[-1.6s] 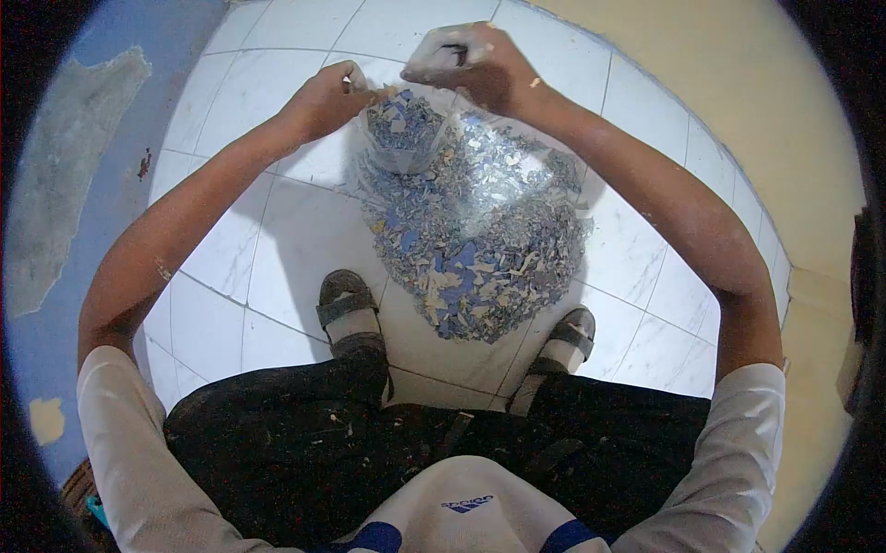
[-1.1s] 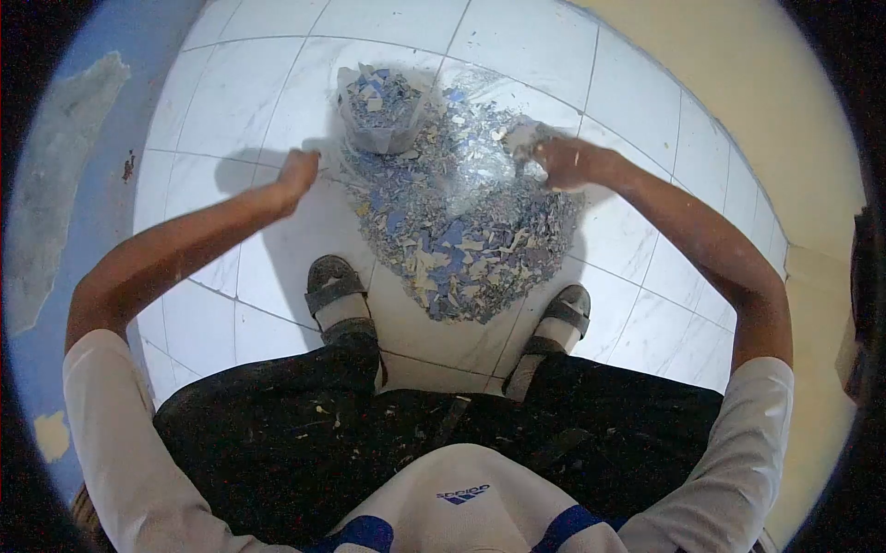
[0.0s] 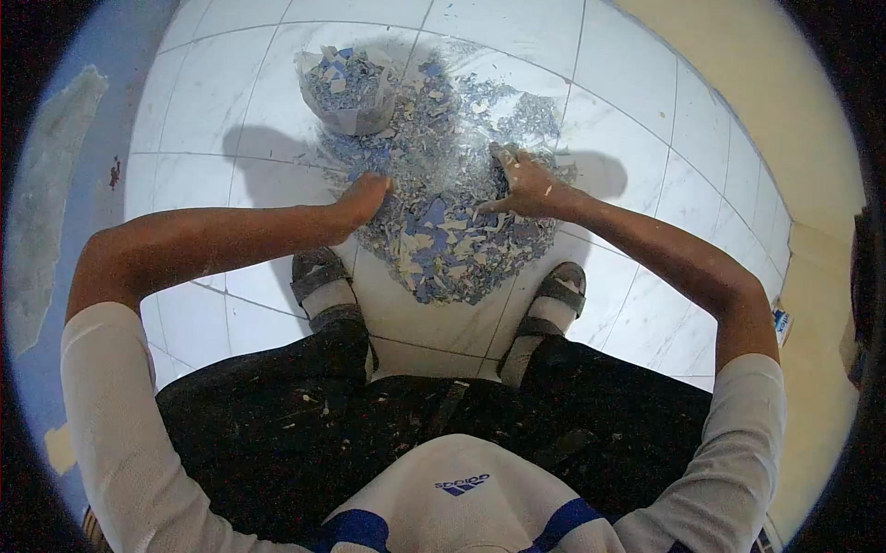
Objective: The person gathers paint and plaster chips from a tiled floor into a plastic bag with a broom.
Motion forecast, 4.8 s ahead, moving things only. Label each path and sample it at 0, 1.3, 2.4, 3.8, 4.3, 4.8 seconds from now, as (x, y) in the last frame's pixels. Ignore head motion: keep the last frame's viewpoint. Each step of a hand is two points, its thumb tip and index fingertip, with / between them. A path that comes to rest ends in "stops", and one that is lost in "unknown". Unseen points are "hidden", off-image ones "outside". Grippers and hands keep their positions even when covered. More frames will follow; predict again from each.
handful of paint chips: hidden (434, 190) (446, 160) (345, 68) (336, 60) (330, 53)
left hand: (387, 178)/(385, 191) (416, 208)/(412, 179) (400, 179)/(407, 152) (291, 63)/(280, 55) (300, 59)/(290, 49) (302, 52)/(295, 49)
right hand: (482, 212)/(498, 146) (458, 219)/(431, 164) (461, 179)/(452, 155) (330, 79)/(337, 64) (335, 61)/(335, 40) (337, 62)/(333, 43)

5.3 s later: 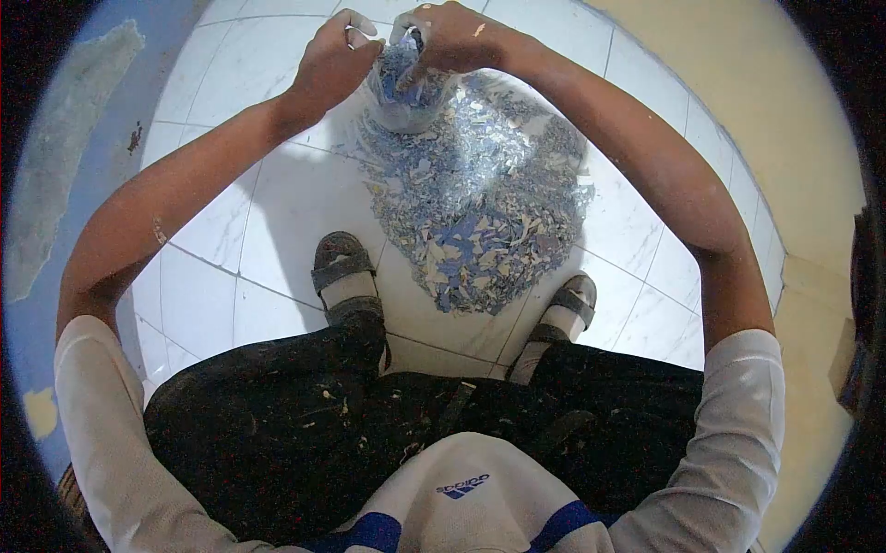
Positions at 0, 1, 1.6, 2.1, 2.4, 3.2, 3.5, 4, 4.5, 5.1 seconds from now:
clear plastic bag of paint chips: (408, 91) (409, 85) (404, 90) (413, 86) (417, 79) (424, 79) (424, 79) (430, 73) (425, 77) (432, 74)
left hand: (376, 43)/(368, 38) (380, 44)/(373, 37) (383, 45)/(378, 39) (390, 68)/(374, 75) (385, 41)/(392, 53) (400, 32)/(402, 46) (399, 42)/(402, 55) (397, 16)/(410, 34) stops
right hand: (420, 56)/(414, 43) (426, 76)/(411, 44) (421, 79)/(411, 59) (460, 66)/(467, 47) (463, 50)/(463, 51) (439, 87)/(440, 32) (446, 87)/(449, 15) (465, 30)/(438, 19) (448, 57)/(435, 37) (458, 35)/(438, 22)

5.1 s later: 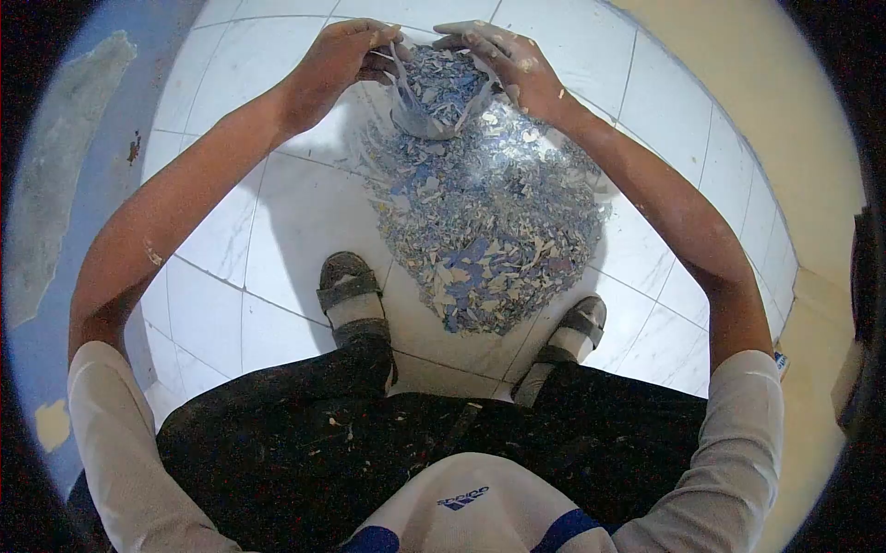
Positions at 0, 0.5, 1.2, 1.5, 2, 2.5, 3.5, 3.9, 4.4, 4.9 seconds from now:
left hand: (395, 33)/(408, 47) (396, 33)/(408, 46) (400, 36)/(412, 54) (414, 39)/(416, 58) (422, 41)/(418, 58) (418, 42)/(415, 57) (418, 42)/(415, 58) (423, 45)/(418, 61) (423, 42)/(417, 59) (416, 42)/(411, 61)
right hand: (468, 49)/(444, 33) (455, 81)/(432, 49) (485, 65)/(489, 25) (497, 82)/(513, 74) (516, 89)/(509, 77) (496, 91)/(508, 61) (504, 95)/(507, 91) (496, 94)/(491, 96) (500, 96)/(495, 98) (500, 96)/(501, 80)

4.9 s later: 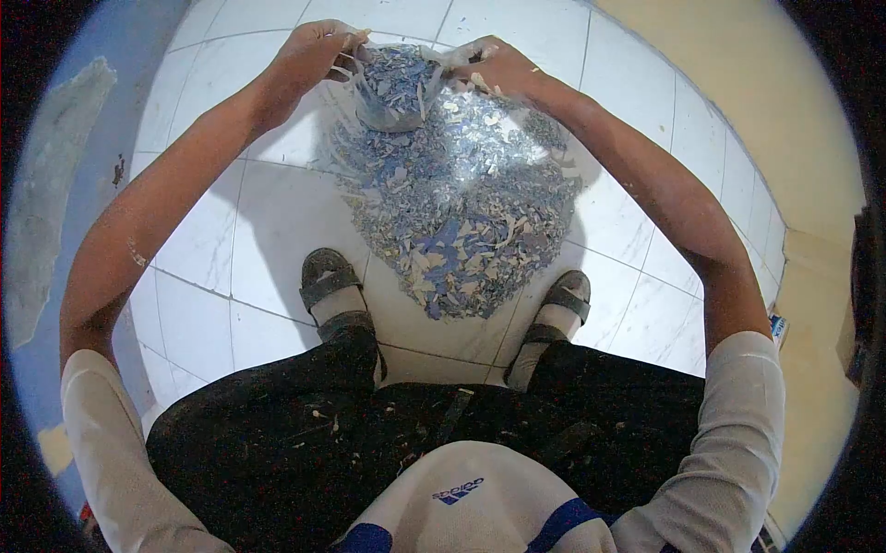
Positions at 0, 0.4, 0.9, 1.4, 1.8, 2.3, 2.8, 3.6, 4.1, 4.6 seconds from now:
left hand: (364, 36)/(363, 54) (365, 35)/(365, 51) (368, 35)/(369, 51) (363, 37)/(361, 53) (355, 40)/(356, 56) (351, 42)/(348, 56) (388, 161)/(383, 155) (399, 133)/(389, 128) (397, 132)/(395, 141) (399, 125)/(400, 135)
right hand: (454, 82)/(455, 67) (456, 58)/(456, 58) (439, 121)/(427, 122) (401, 89)/(385, 85) (434, 129)/(432, 106) (421, 128)/(407, 112) (432, 141)/(426, 118) (417, 129)/(405, 92) (410, 123)/(401, 93) (411, 109)/(407, 87)

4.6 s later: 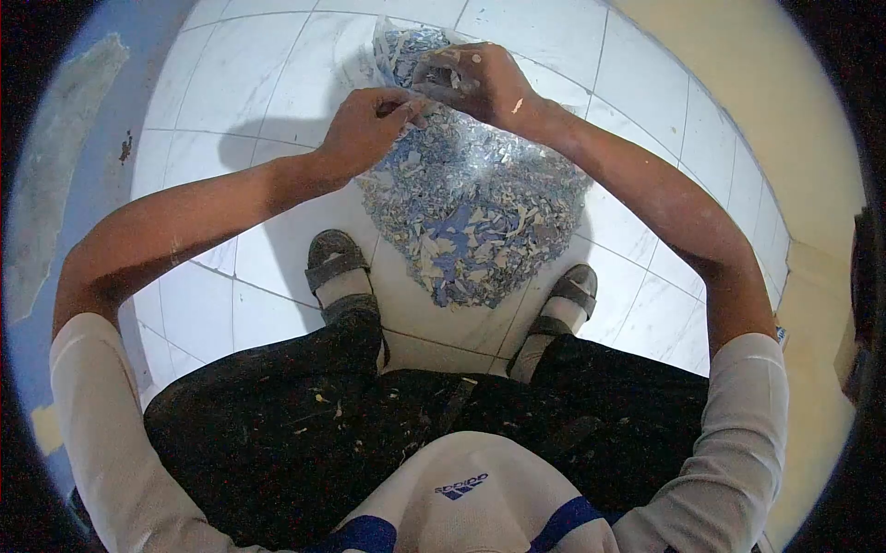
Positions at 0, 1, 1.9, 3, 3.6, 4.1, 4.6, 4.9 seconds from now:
left hand: (420, 105)/(420, 116) (424, 97)/(423, 111) (428, 109)/(408, 102) (428, 110)/(445, 54) (403, 124)/(432, 64) (372, 39)/(361, 21) (358, 158)/(350, 125) (408, 159)/(393, 125)
right hand: (432, 91)/(428, 69) (453, 108)/(445, 81) (469, 82)/(464, 62) (468, 28)/(481, 7) (447, 35)/(458, 28) (479, 64)/(492, 38) (498, 141)/(487, 116) (452, 147)/(453, 132)

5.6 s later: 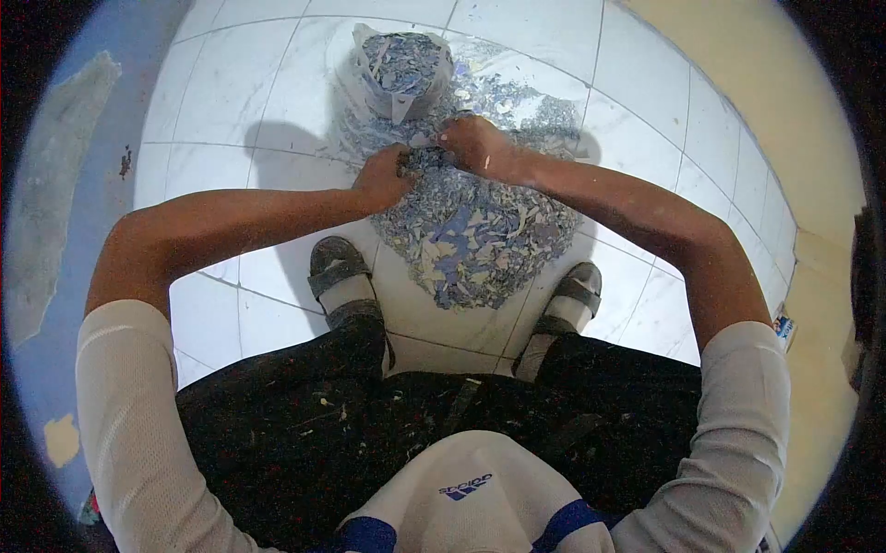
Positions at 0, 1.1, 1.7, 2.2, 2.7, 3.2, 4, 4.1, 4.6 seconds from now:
handful of paint chips: (426, 155) (397, 40) hidden hidden hidden hidden hidden hidden hidden
handful of paint chips: hidden hidden hidden hidden (452, 159) (452, 160) (463, 124) (452, 115) (400, 39)
left hand: (420, 174)/(408, 153) (405, 162)/(407, 148) (396, 159)/(399, 148) (398, 154)/(375, 118) (438, 173)/(421, 144) (434, 179)/(425, 144) (428, 191)/(429, 145) (428, 193)/(429, 149) (409, 190)/(416, 155)
right hand: (449, 155)/(445, 145) (403, 31)/(406, 22) (401, 37)/(394, 26) (482, 49)/(480, 10) (477, 180)/(469, 141) (479, 175)/(476, 157) (469, 148)/(451, 125) (458, 143)/(441, 120) (416, 47)/(400, 42)

